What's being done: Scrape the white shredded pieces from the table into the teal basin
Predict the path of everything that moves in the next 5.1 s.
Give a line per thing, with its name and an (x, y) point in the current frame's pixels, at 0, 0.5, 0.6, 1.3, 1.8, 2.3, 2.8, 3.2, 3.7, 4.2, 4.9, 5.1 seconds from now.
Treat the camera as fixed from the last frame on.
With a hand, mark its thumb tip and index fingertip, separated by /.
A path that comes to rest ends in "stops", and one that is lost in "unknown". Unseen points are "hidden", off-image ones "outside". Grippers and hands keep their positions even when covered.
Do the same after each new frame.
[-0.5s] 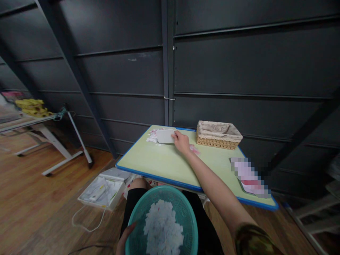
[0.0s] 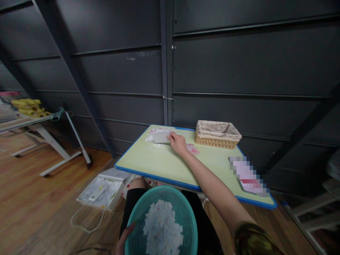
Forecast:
right hand: (169, 137)/(168, 135) (172, 135)/(171, 134) (173, 133)/(173, 133) (175, 133)/(175, 133) (174, 134)/(174, 134) (172, 135)/(172, 136) stops

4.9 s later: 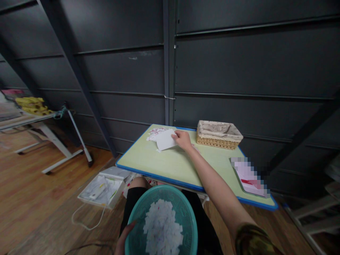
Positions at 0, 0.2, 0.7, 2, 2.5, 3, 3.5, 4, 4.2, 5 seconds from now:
white scraper card: (166, 140) (164, 141) (166, 140) (168, 139) (167, 139) (166, 141) (166, 142) (164, 148) (163, 149) (168, 141)
teal plastic basin: (162, 226) (162, 226) (162, 226) (161, 225) (162, 226) (162, 226) (159, 218) (155, 207) (154, 205) (153, 205)
right hand: (173, 135)/(172, 137) (172, 136)/(171, 137) (172, 136)/(171, 137) (175, 135)/(174, 136) (174, 135)/(173, 135) (173, 136)/(172, 137) (173, 137)/(173, 139) (170, 142)/(175, 143) (168, 144)/(175, 144) (174, 138)/(174, 138)

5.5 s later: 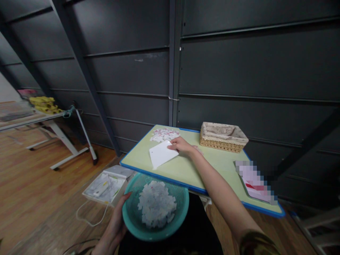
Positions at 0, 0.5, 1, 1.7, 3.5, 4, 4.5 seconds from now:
white scraper card: (163, 154) (175, 134) (173, 139) (170, 135) (171, 141) (171, 144) hidden
teal plastic basin: (156, 205) (155, 207) (156, 209) (157, 210) (158, 213) stops
left hand: (135, 193)/(137, 193) (136, 197)/(136, 195) (136, 199)/(136, 199) (137, 200)/(136, 199) (137, 202)/(136, 204) stops
right hand: (169, 149)/(175, 149) (181, 132)/(181, 132) (178, 136)/(177, 137) (176, 136)/(175, 134) (177, 137)/(176, 137) (178, 138)/(179, 141) unknown

